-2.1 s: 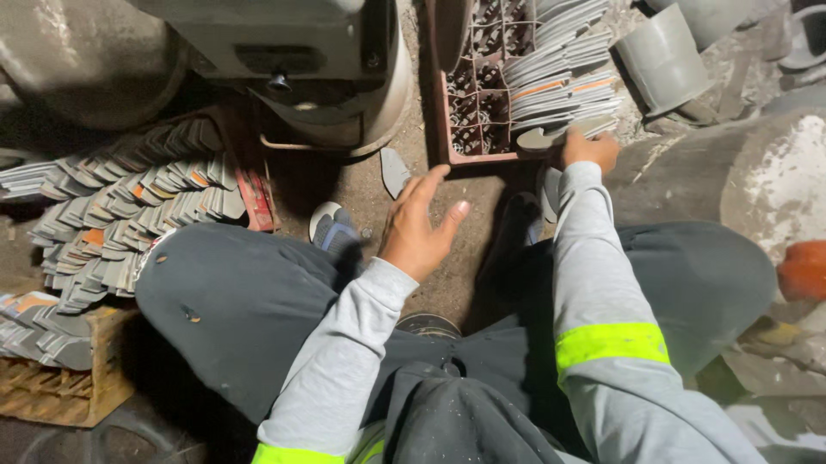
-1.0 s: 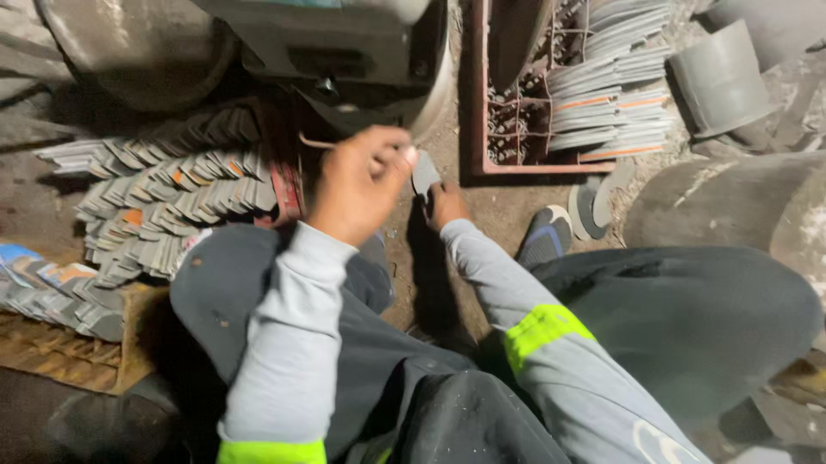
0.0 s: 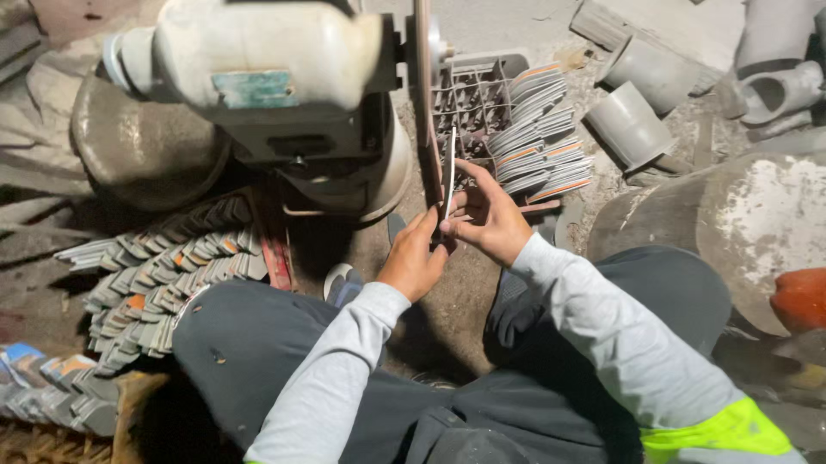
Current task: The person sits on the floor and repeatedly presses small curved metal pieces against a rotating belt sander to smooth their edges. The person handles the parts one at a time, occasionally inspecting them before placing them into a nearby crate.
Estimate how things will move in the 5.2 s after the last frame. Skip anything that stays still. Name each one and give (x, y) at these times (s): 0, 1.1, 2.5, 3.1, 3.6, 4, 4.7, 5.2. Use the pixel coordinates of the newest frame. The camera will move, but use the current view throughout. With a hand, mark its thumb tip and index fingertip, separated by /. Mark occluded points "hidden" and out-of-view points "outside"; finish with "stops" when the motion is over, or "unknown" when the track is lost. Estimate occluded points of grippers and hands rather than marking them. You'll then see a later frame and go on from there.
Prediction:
curved gray metal piece: (449, 178) (470, 190) (452, 121) (486, 174) (449, 118) (466, 189) (448, 120) (472, 186)
left hand: (447, 250)/(443, 204) (432, 256)/(431, 221) (437, 194)/(432, 173) (438, 250)/(436, 215) (431, 188)/(429, 169) (433, 258)/(429, 224) (434, 186)/(432, 169) (437, 258)/(434, 227)
right hand: (450, 230)/(457, 167) (461, 214)/(445, 178) (450, 143)/(433, 99) (471, 201)/(453, 178) (445, 137)/(430, 99) (457, 212)/(439, 178) (444, 133)/(430, 102) (459, 215)/(437, 180)

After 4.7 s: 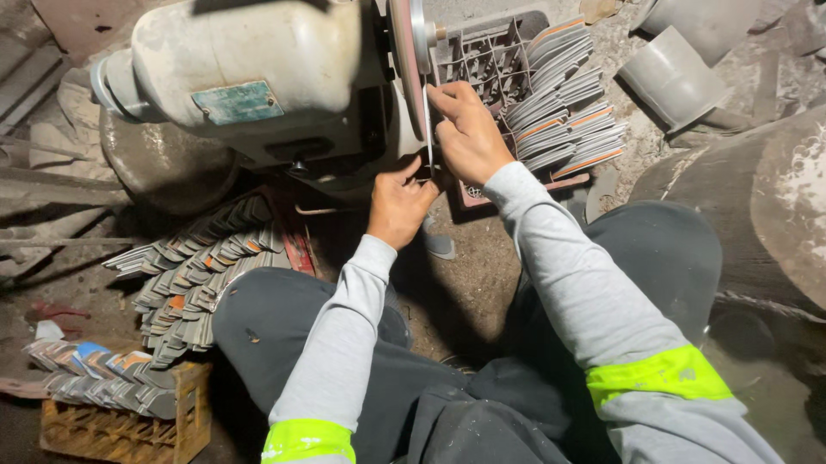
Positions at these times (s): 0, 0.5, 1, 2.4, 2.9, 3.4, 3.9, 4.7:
curved gray metal piece: (429, 131) (440, 195) (450, 149) (451, 178) (430, 136) (434, 188) (430, 137) (442, 248)
left hand: (441, 181)/(438, 162) (446, 259)/(441, 227) (453, 224)/(436, 188) (465, 237)/(436, 180) (442, 177)/(440, 150) (449, 240)/(413, 190) (445, 184)/(443, 156) (408, 249)/(381, 200)
right hand: (446, 124)/(428, 90) (466, 215)/(440, 179) (466, 163)/(450, 135) (478, 159)/(471, 137) (445, 133)/(427, 90) (490, 205)/(463, 169) (451, 140)/(430, 98) (475, 238)/(471, 226)

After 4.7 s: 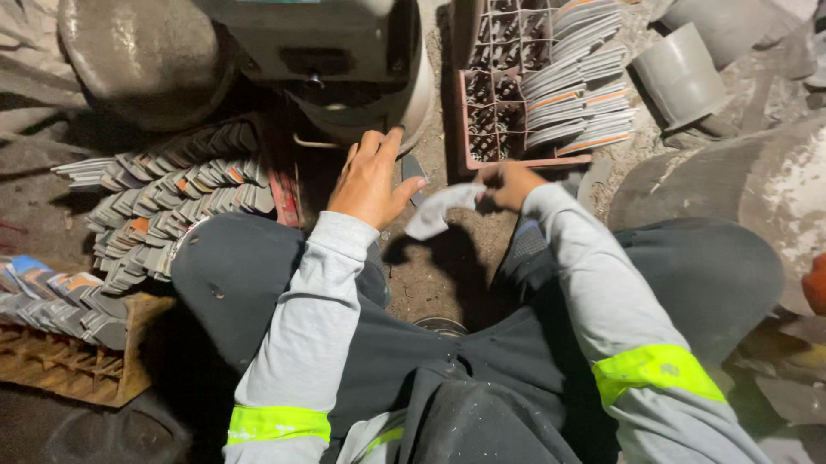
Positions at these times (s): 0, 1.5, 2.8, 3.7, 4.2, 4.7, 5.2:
curved gray metal piece: (441, 204) (466, 227) stops
curved gray metal piece with dark speckles: (413, 174) (494, 125) (478, 78) (498, 94) (474, 46) (485, 135) (489, 105)
left hand: (421, 189)/(402, 130) (473, 193)/(481, 178) (474, 148)/(478, 122) (477, 172)/(463, 128) (480, 82)/(478, 90) (508, 218)/(484, 197) (493, 180)/(471, 105)
right hand: (478, 197)/(475, 186) (518, 105)/(517, 57) (495, 94)/(484, 39) (518, 96)/(501, 79) (492, 50)/(480, 2) (495, 193)/(486, 153) (524, 89)/(519, 52)

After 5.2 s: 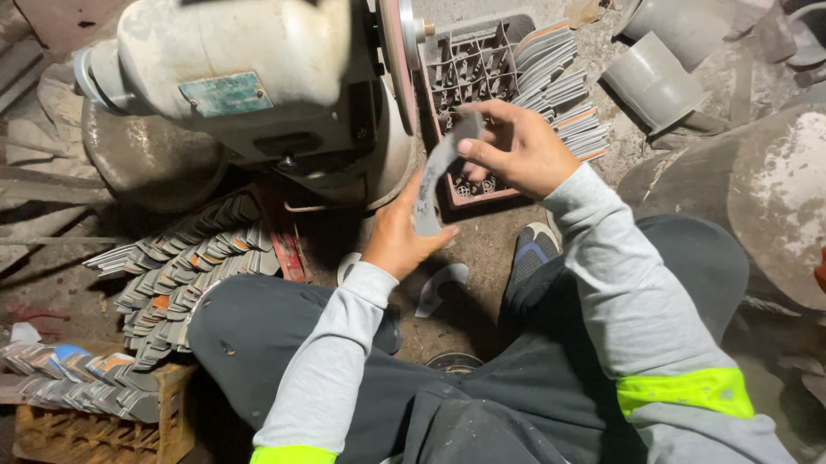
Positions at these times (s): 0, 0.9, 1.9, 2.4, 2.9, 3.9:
curved gray metal piece with dark speckles: (436, 168) (429, 195) (420, 125) (443, 190) (419, 126) (433, 138)
left hand: (457, 231)/(425, 165) (450, 246)/(414, 200) (429, 177)/(421, 154) (424, 241)/(418, 206) (431, 171)/(428, 147) (441, 208)/(428, 174)
right hand: (465, 149)/(457, 114) (479, 195)/(444, 168) (442, 122)/(418, 80) (482, 193)/(450, 172) (440, 122)/(420, 82) (447, 146)/(429, 118)

